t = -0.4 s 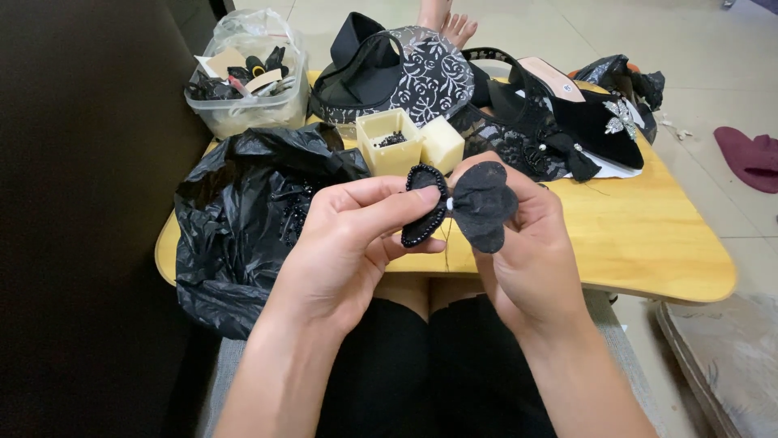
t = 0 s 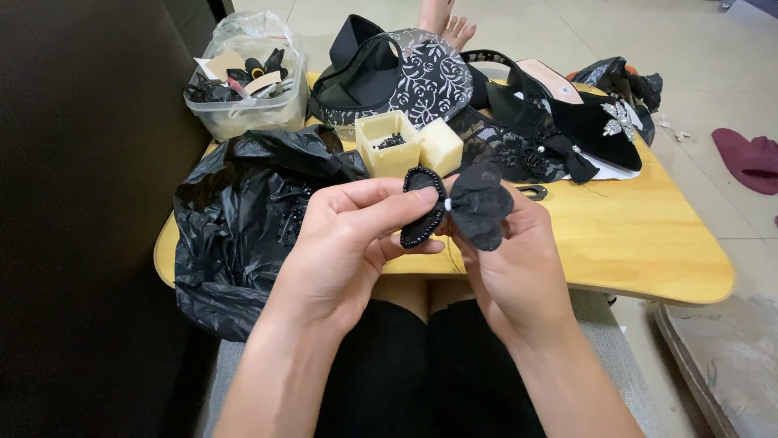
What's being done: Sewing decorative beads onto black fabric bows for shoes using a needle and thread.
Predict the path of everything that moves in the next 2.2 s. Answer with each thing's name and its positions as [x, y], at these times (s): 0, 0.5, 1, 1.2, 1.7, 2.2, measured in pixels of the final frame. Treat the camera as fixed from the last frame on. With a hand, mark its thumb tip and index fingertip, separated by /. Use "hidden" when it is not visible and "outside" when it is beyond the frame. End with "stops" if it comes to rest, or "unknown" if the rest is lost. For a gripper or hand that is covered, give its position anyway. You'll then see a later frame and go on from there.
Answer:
black beaded fabric bow: [452, 207] [432, 208] [363, 212] [308, 214] [381, 239] [393, 244]
sewing needle with thread: hidden [467, 174] [587, 119] [618, 117] [428, 198] [406, 210]
left hand: [421, 199]/[436, 198] [407, 197]/[412, 207] [349, 205]/[336, 196] [291, 205]/[278, 205] [362, 217]/[371, 231] [372, 223]/[383, 235]
right hand: [448, 208]/[441, 189] [479, 184]/[472, 156] [606, 120]/[597, 116] [642, 108]/[626, 122] [444, 195]/[435, 199] [422, 203]/[412, 202]

